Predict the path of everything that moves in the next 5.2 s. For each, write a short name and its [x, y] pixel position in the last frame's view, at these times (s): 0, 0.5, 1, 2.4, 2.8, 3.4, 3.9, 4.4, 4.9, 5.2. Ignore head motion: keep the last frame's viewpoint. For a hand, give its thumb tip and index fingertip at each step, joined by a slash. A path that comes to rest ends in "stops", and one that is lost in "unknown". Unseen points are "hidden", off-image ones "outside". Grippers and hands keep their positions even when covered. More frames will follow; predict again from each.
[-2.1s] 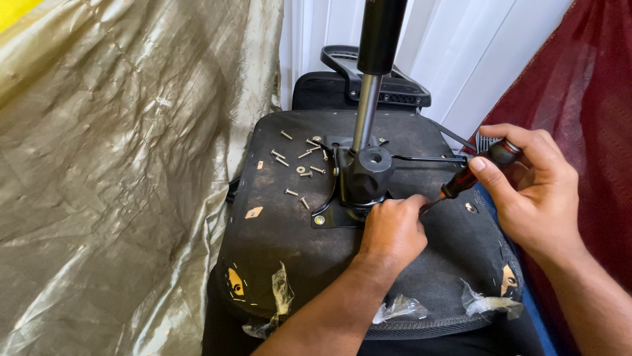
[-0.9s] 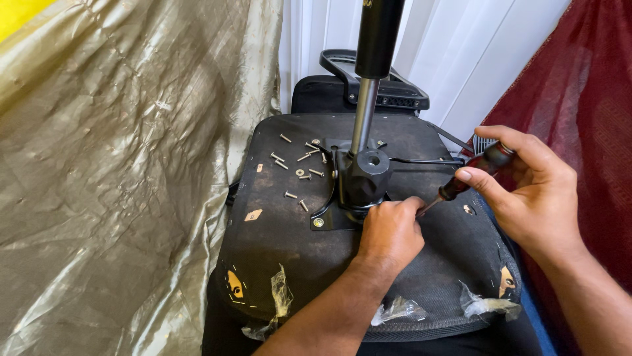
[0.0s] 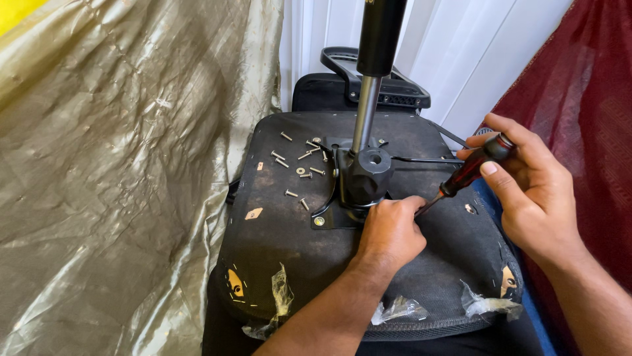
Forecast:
right hand: [486, 167]/[485, 121] [470, 165]/[482, 128] [494, 166]/[487, 121] [469, 171]/[484, 134] [503, 162]/[493, 117] [473, 164]/[483, 132] [490, 171]/[486, 125] [479, 168]/[488, 124] [477, 162]/[493, 129] [484, 166]/[489, 120]

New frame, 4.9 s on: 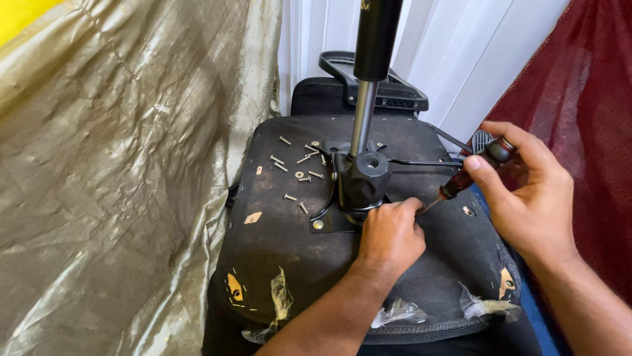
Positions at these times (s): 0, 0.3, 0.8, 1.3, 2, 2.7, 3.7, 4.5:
right hand: [471, 164]/[485, 131] [477, 168]/[481, 123] [462, 169]/[478, 132] [482, 173]/[484, 122] [461, 173]/[472, 131] [485, 174]/[479, 129] [476, 168]/[484, 125] [468, 171]/[477, 132]

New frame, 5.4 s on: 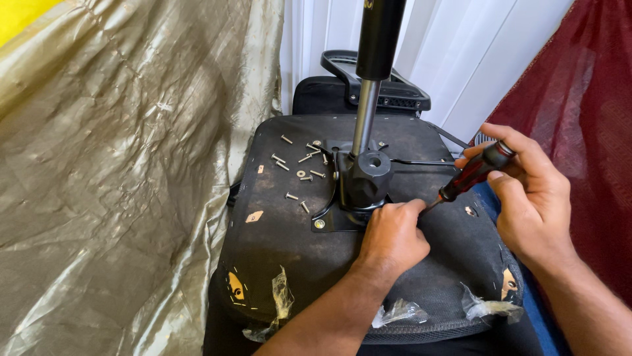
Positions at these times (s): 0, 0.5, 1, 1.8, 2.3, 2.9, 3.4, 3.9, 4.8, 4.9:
left hand: [412, 226]/[423, 208] [411, 224]/[423, 208] [411, 222]/[420, 211] [420, 223]/[425, 205] [425, 218]/[427, 211] [423, 216]/[425, 210] [427, 212]/[420, 211] [421, 212]/[421, 209] [420, 217]/[424, 208] [418, 217]/[424, 208]
right hand: [497, 176]/[484, 131] [492, 173]/[488, 128] [481, 170]/[482, 131] [494, 167]/[491, 122] [473, 171]/[486, 137] [475, 170]/[485, 127] [474, 175]/[478, 130] [472, 177]/[473, 137] [480, 175]/[480, 131] [477, 175]/[480, 133]

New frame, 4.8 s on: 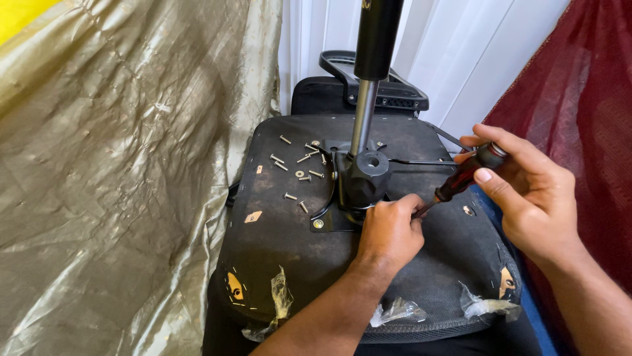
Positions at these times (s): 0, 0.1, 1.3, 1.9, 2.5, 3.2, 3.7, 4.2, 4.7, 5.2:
right hand: [477, 175]/[477, 131] [474, 174]/[477, 132] [478, 163]/[481, 132] [479, 172]/[474, 136] [476, 170]/[476, 122] [478, 162]/[486, 121] [482, 167]/[480, 127] [481, 161]/[485, 131] [483, 169]/[479, 135] [480, 162]/[479, 133]

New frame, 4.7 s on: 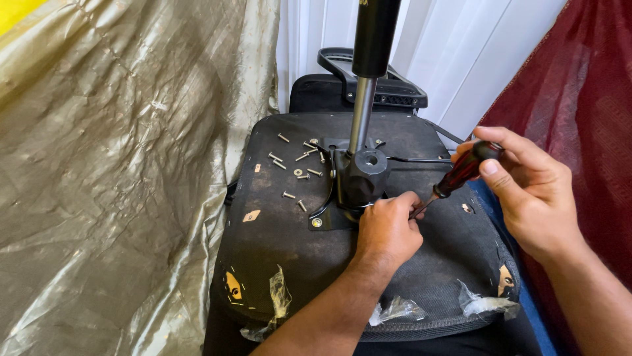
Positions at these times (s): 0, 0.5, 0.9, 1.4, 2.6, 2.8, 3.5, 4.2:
red and black screwdriver: [456, 176] [455, 179] [456, 178] [452, 178] [449, 169] [445, 169] [446, 169] [431, 160]
right hand: [482, 167]/[478, 132] [479, 160]/[478, 131] [487, 164]/[475, 131] [470, 163]/[466, 127] [487, 135]/[468, 117] [469, 133]/[459, 115] [456, 143]/[457, 113] [443, 115]/[433, 91]

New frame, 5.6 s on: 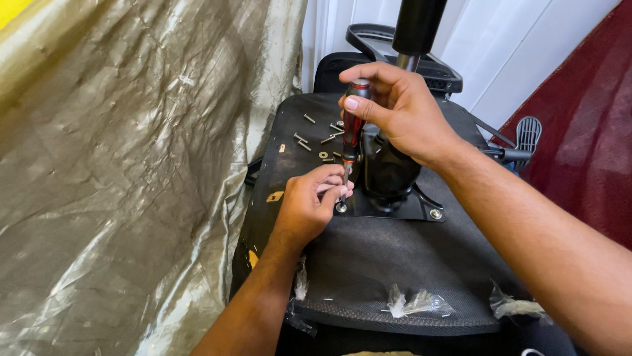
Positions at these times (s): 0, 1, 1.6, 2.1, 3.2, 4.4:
left hand: [339, 187]/[345, 176] [340, 192]/[350, 179] [338, 192]/[346, 180] [337, 192]/[347, 178] [341, 192]/[347, 181] [343, 200]/[348, 186]
right hand: [348, 105]/[342, 80] [341, 121]/[334, 90] [344, 123]/[333, 90] [338, 107]/[340, 86] [331, 113]/[332, 92] [359, 104]/[334, 91]

